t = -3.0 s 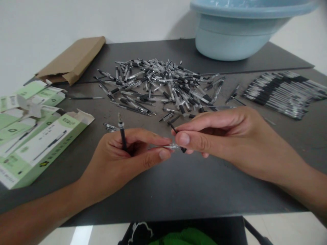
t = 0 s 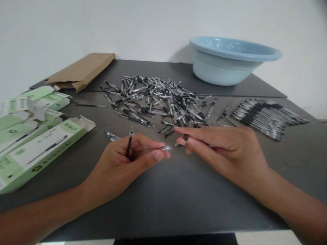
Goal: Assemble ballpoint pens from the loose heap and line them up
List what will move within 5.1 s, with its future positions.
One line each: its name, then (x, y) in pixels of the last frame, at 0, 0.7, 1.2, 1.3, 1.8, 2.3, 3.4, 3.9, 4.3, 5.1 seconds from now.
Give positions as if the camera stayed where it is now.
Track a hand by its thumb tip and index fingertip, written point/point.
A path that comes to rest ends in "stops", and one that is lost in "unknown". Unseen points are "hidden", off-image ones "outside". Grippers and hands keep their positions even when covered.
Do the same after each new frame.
black ink refill: (129, 144) (129, 147) (126, 140) (124, 138) (123, 139) (124, 135) (123, 142) (125, 149) (130, 150) (146, 160)
clear pen cap: (166, 148) (166, 150) (160, 141) (160, 142) (164, 145) (162, 139) (162, 143) (164, 147) (164, 150) (166, 154)
black pen cap clip: (185, 137) (171, 151) (168, 157) (164, 161) (167, 154) (162, 152) (167, 150) (162, 153) (167, 152) (170, 152)
left hand: (166, 154)/(165, 149) (166, 156)/(165, 151) (160, 144)/(159, 145) (160, 146)/(158, 145) (166, 154)/(159, 148) (162, 145)/(157, 141) (163, 155)/(156, 149) (163, 152)/(157, 151) (166, 155)/(159, 156) (168, 163)/(168, 161)
right hand: (184, 146)/(172, 135) (170, 159)/(173, 152) (165, 167)/(176, 163) (166, 167)/(176, 169) (170, 158)/(177, 167) (161, 169)/(162, 165) (175, 155)/(160, 137) (172, 155)/(156, 143) (172, 160)/(161, 146) (172, 162)/(160, 152)

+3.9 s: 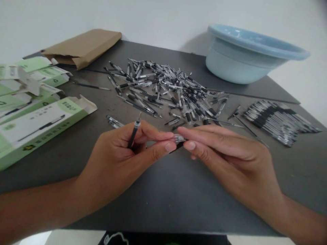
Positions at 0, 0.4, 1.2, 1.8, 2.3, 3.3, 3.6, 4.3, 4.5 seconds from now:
black ink refill: (133, 136) (137, 138) (154, 151) (151, 144) (150, 139) (150, 140) (151, 140) (154, 142) (154, 141)
clear pen cap: (177, 139) (178, 142) (179, 147) (176, 148) (178, 148) (178, 148) (177, 148) (174, 145) (173, 144)
black pen cap clip: (178, 146) (183, 145) (183, 145) (178, 151) (179, 152) (177, 154) (177, 157) (176, 146) (175, 146)
left hand: (175, 145)/(168, 143) (179, 148)/(170, 149) (178, 157)/(178, 154) (183, 155)/(179, 159) (183, 155)/(184, 160) (185, 156)/(190, 161) (185, 154)/(183, 163) (179, 150)/(172, 158) (179, 151)/(171, 158)
right hand: (187, 148)/(174, 132) (186, 154)/(178, 137) (186, 157)/(177, 144) (183, 158)/(168, 143) (185, 157)/(171, 141) (181, 159)/(175, 166) (176, 171)/(168, 146) (171, 165)/(164, 142) (171, 164)/(167, 144)

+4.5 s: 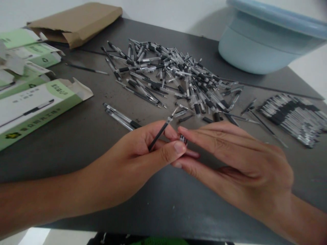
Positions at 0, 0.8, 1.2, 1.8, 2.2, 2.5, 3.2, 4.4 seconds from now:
black ink refill: (158, 135) (151, 131) (149, 131) (143, 125) (143, 124) (138, 116) (139, 110) (155, 130)
clear pen cap: (182, 140) (180, 137) (179, 136) (179, 139) (177, 138) (187, 137) (190, 141) (187, 162)
black pen cap clip: (185, 142) (182, 138) (182, 135) (183, 137) (180, 137) (190, 134) (191, 136) (186, 158)
left hand: (189, 148)/(179, 156) (189, 149)/(177, 147) (187, 146)/(176, 148) (191, 156)/(172, 151) (191, 151)/(171, 152) (197, 156)/(186, 152) (200, 161)/(186, 157) (188, 169)/(180, 170)
right hand: (178, 163)/(175, 139) (181, 153)/(179, 129) (180, 149)/(175, 124) (180, 154)/(176, 129) (178, 154)/(173, 130) (185, 152)/(173, 127) (186, 158)/(177, 118) (172, 182)/(195, 171)

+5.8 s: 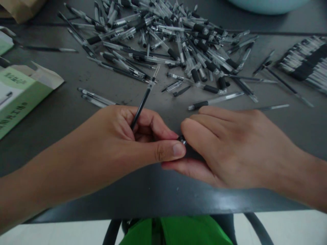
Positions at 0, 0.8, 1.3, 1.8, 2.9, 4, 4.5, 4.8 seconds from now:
black ink refill: (140, 110) (115, 90) (111, 87) hidden hidden (113, 123) (123, 117) (115, 120)
clear pen cap: (182, 142) (189, 131) (183, 114) (178, 99) (189, 124) hidden (183, 126) hidden
black pen cap clip: (181, 139) (191, 129) (184, 108) (178, 89) (199, 118) hidden (184, 132) hidden
left hand: (181, 150)/(176, 153) (197, 140)/(190, 136) (191, 140)/(178, 141) unknown

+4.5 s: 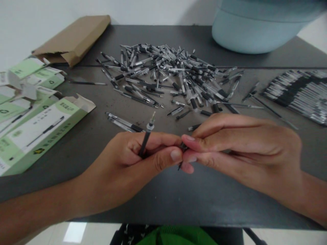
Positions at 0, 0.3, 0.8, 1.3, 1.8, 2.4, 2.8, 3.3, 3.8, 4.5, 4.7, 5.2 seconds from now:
black ink refill: (146, 140) (142, 142) (141, 136) (145, 132) (122, 130) (157, 112) (150, 104) (171, 136) (167, 142) (146, 131) (149, 132) (154, 138)
clear pen cap: (182, 148) (185, 147) (185, 142) (187, 143) (200, 117) (206, 103) (209, 98) (188, 137) (179, 141) (161, 129) (163, 130) (171, 130)
black pen cap clip: (183, 151) (185, 148) (186, 144) (187, 143) (200, 125) (204, 110) (207, 100) (191, 139) (181, 147) (161, 138) (163, 140) (172, 136)
left hand: (185, 155)/(207, 144) (189, 157)/(212, 149) (192, 153)/(205, 157) (199, 164)/(193, 173) (142, 101)/(151, 133) (162, 113)/(161, 126) (156, 109)/(156, 110) (182, 144)/(180, 139) (184, 150)/(170, 143) unknown
right hand: (192, 166)/(184, 165) (188, 161)/(181, 152) (187, 162)/(184, 126) (188, 169)/(182, 150) (201, 115)/(186, 109) (206, 99)/(196, 95) (213, 91)/(205, 93) (188, 150)/(186, 141) (222, 78)/(194, 86) (164, 82)/(177, 83) (163, 80)/(178, 83) (189, 57)/(185, 79)

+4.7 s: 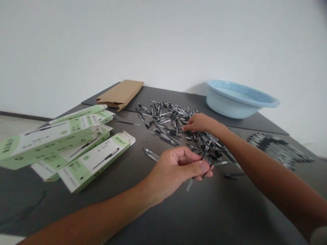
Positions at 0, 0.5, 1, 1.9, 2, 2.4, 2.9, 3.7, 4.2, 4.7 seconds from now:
black ink refill: (199, 164) (197, 168) (203, 175) (202, 145) (205, 145) (235, 148) (233, 155) (251, 142) (325, 148) (324, 146)
clear pen cap: (207, 164) (207, 164) (210, 177) (208, 151) (211, 152) (224, 155) (241, 160) (246, 173) (239, 177) (234, 177)
black pen cap clip: (208, 169) (207, 168) (211, 180) (209, 152) (213, 153) (225, 157) (242, 162) (248, 176) (240, 181) (234, 180)
clear pen barrel with black grip: (220, 163) (220, 163) (220, 163) (209, 171) (210, 173) (220, 158) (201, 163) (205, 174) (212, 178) (210, 178)
left hand: (215, 165)/(199, 164) (212, 164)/(198, 164) (215, 178)/(201, 178) (216, 150)/(200, 151) (218, 148)/(205, 151) (245, 149)/(226, 148) (250, 159)/(237, 163) (257, 171)/(236, 172) (249, 176)/(235, 177) (240, 173)/(231, 177)
right hand: (182, 128)/(191, 131) (208, 128)/(202, 134) (244, 145)/(229, 142) (220, 186)/(217, 196) (220, 187)/(214, 183) (225, 178)/(233, 172) (240, 152)/(219, 151) (259, 128)/(253, 132) (321, 134)/outside (318, 134)/outside

